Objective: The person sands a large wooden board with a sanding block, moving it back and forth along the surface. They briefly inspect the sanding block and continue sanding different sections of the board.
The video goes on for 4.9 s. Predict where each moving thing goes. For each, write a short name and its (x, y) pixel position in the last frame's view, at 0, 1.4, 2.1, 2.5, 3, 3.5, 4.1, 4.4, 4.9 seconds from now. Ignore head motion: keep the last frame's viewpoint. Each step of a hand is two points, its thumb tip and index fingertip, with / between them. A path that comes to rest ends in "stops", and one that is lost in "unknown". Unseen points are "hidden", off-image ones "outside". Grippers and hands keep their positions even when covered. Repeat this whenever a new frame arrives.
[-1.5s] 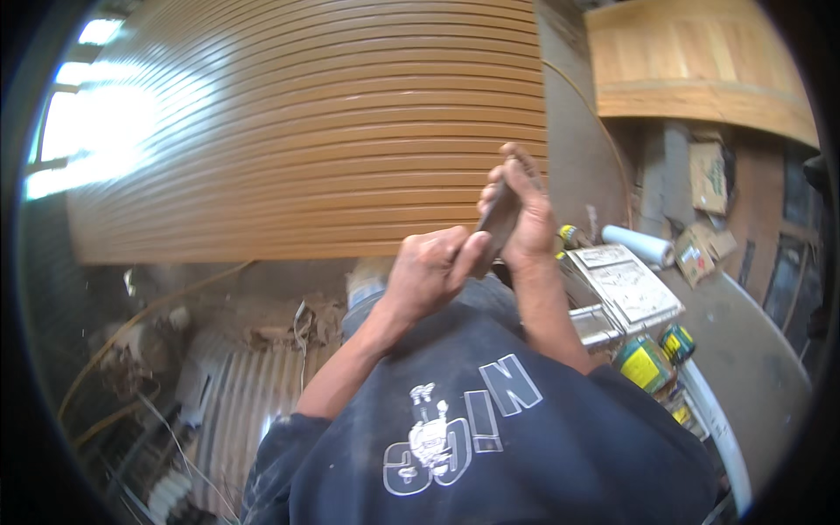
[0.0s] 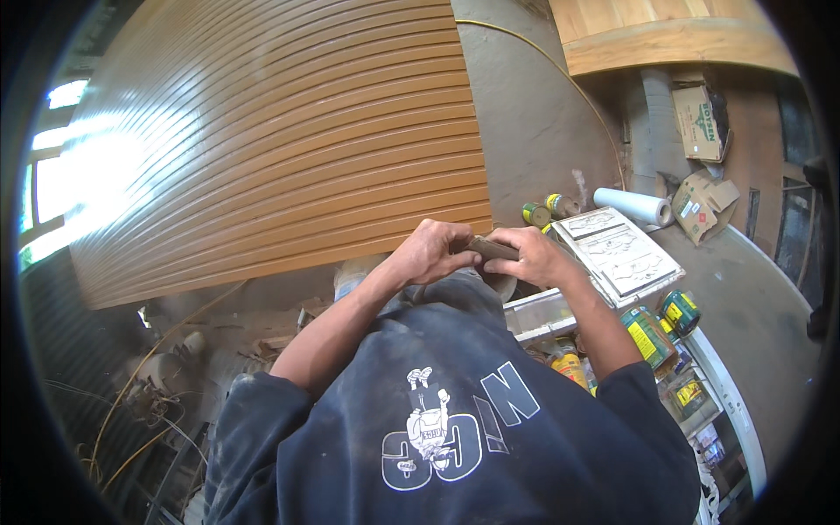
dark brown-gray sanding block: (488, 248) (403, 216) (386, 213) (358, 232) (339, 204) (366, 178) (325, 223) (314, 252) (259, 227)
left hand: (476, 262)/(466, 253) (386, 217)/(381, 214) (366, 218)/(364, 213) (334, 230)/(333, 222) (314, 208)/(319, 199) (335, 186)/(340, 171) (298, 227)/(305, 217) (291, 256)/(298, 244) (238, 231)/(245, 222)
right hand: (493, 266)/(490, 248) (422, 214)/(412, 208) (402, 213)/(392, 203) (375, 233)/(362, 221) (359, 210)/(348, 199) (380, 178)/(368, 168) (343, 222)/(335, 213) (334, 250)/(324, 242) (274, 225)/(270, 217)

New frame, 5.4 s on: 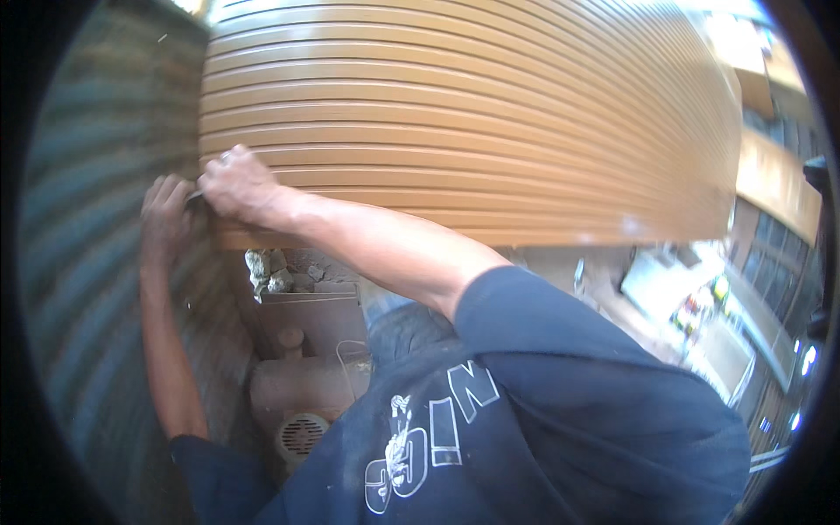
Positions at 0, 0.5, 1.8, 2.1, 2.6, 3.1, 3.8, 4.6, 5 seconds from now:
dark brown-gray sanding block: (197, 197) (288, 189) (546, 145) (576, 138) (662, 139) (679, 154) (679, 156) (673, 154) (661, 144)
left hand: (190, 202)/(187, 192) (263, 191)/(274, 177) (527, 136)/(529, 131) (563, 128)/(566, 125) (653, 131)/(654, 126) (670, 150)/(675, 149) (667, 153)/(677, 150) (659, 151)/(671, 144) (648, 140)/(655, 133)
right hand: (211, 194)/(215, 190) (312, 176)/(314, 173) (565, 144)/(560, 137) (590, 139)/(583, 130) (670, 141)/(665, 133) (684, 162)/(684, 152) (681, 160)/(681, 150) (678, 158)/(676, 151) (666, 148)/(663, 142)

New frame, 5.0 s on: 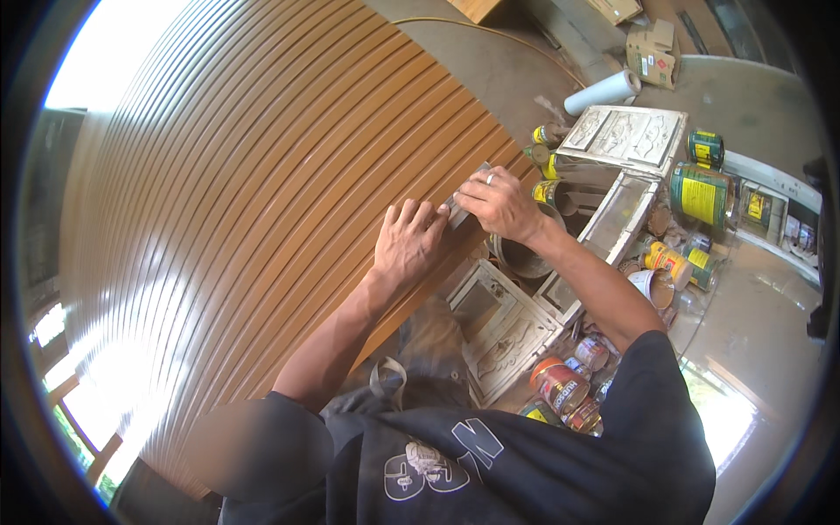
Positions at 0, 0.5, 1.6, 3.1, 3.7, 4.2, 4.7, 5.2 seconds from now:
dark brown-gray sanding block: (459, 209) (402, 287) (328, 382) (326, 398) (330, 399) (345, 382) (328, 388) (341, 380)
left hand: (438, 231)/(443, 210) (388, 304)/(390, 286) (324, 390)/(321, 380) (321, 403)/(319, 397) (332, 402)/(326, 396) (341, 385)/(339, 379) (325, 390)/(322, 386) (336, 378)/(334, 376)
right hand: (469, 205)/(464, 199) (415, 281)/(407, 275) (336, 380)/(329, 376) (337, 395)/(330, 394) (337, 398)/(333, 393) (350, 378)/(336, 379) (332, 386)/(327, 383) (341, 376)/(339, 371)

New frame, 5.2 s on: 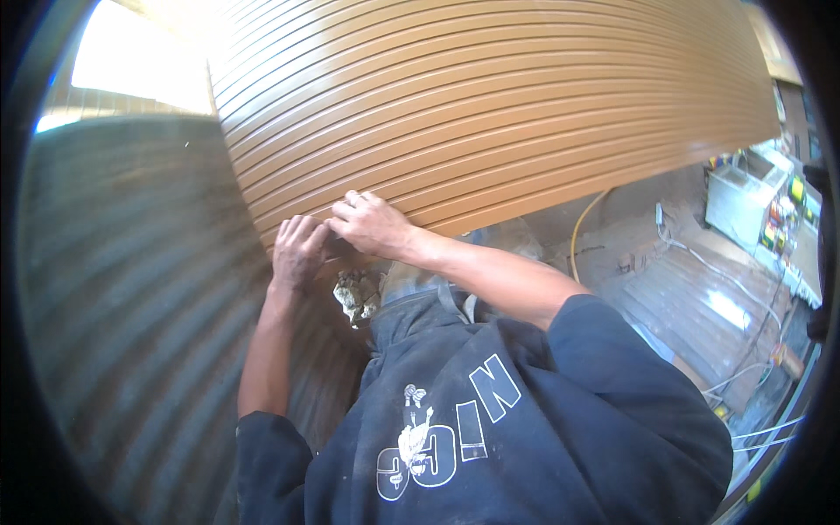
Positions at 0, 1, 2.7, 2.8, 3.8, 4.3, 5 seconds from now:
dark brown-gray sanding block: (333, 240) (561, 143) (706, 66) (707, 65) (611, 51) (275, 170) (178, 298)
left hand: (324, 236)/(326, 228) (552, 151)/(556, 133) (701, 60)/(701, 55) (703, 60)/(703, 55) (585, 57)/(600, 37) (149, 239)/(149, 218) (147, 294)/(135, 282)
right hand: (340, 231)/(339, 223) (574, 140)/(567, 130) (706, 64)/(704, 57) (707, 64)/(705, 57) (624, 45)/(618, 40) (304, 167)/(260, 161) (180, 299)/(169, 295)

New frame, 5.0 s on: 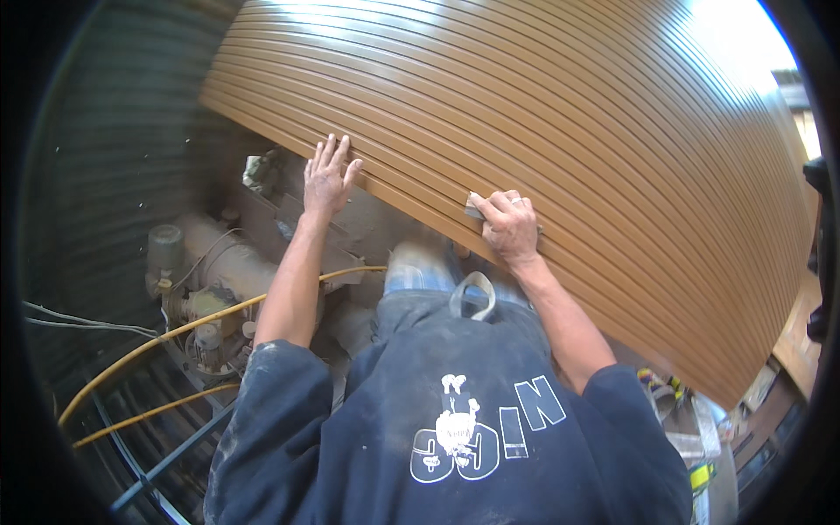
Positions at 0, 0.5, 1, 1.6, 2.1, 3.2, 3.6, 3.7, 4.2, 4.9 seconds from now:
dark brown-gray sanding block: (491, 214) (450, 184) (455, 154) (413, 78) (464, 120) (446, 213) (493, 128) (497, 135) (464, 138) (454, 138)
left hand: (360, 166)/(345, 141) (336, 131)/(318, 105) (432, 204)/(413, 163) (443, 211)/(441, 192) (449, 137)/(440, 142) (438, 198)/(448, 220) (348, 159)/(356, 170) (342, 188)/(347, 195) (363, 228)/(359, 229) (421, 121)/(420, 111)
right hand: (488, 216)/(476, 203) (450, 171)/(441, 160) (444, 151)/(438, 140) (407, 87)/(409, 81) (468, 94)/(460, 90) (454, 226)/(437, 189) (496, 135)/(497, 124) (500, 141)/(502, 129) (470, 139)/(460, 126) (467, 139)/(456, 128)

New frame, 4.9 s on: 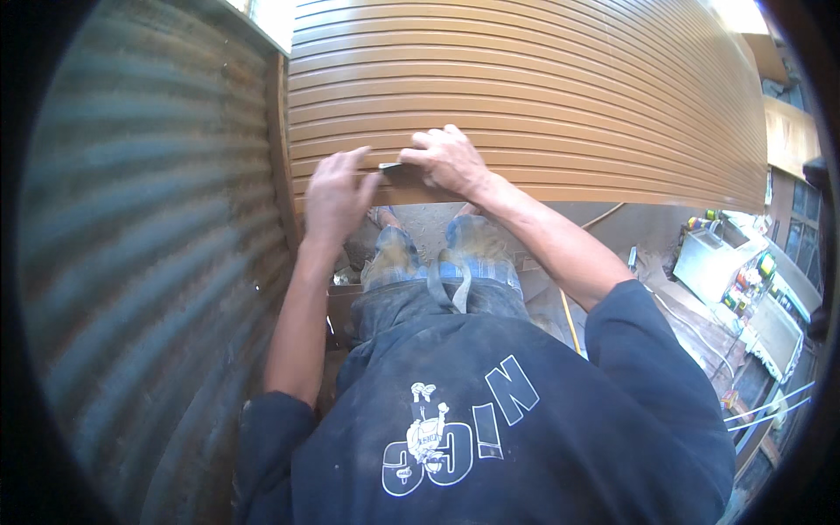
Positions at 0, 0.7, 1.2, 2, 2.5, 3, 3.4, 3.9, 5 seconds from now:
dark brown-gray sanding block: (404, 172) (595, 177) (395, 156) (540, 183) (619, 192) (656, 199) (679, 192) (696, 176) (730, 181)
left hand: (369, 172)/(364, 158) (573, 171)/(571, 166) (375, 160)/(384, 149) (523, 175)/(529, 164) (614, 179)/(615, 175) (650, 192)/(653, 188) (674, 190)/(677, 183) (693, 175)/(696, 172) (727, 184)/(729, 178)
right hand: (416, 168)/(403, 161) (592, 176)/(588, 164) (412, 161)/(395, 152) (561, 172)/(549, 167) (633, 181)/(623, 171) (664, 193)/(660, 187) (684, 189)/(681, 185) (701, 175)/(697, 171) (730, 183)/(729, 179)

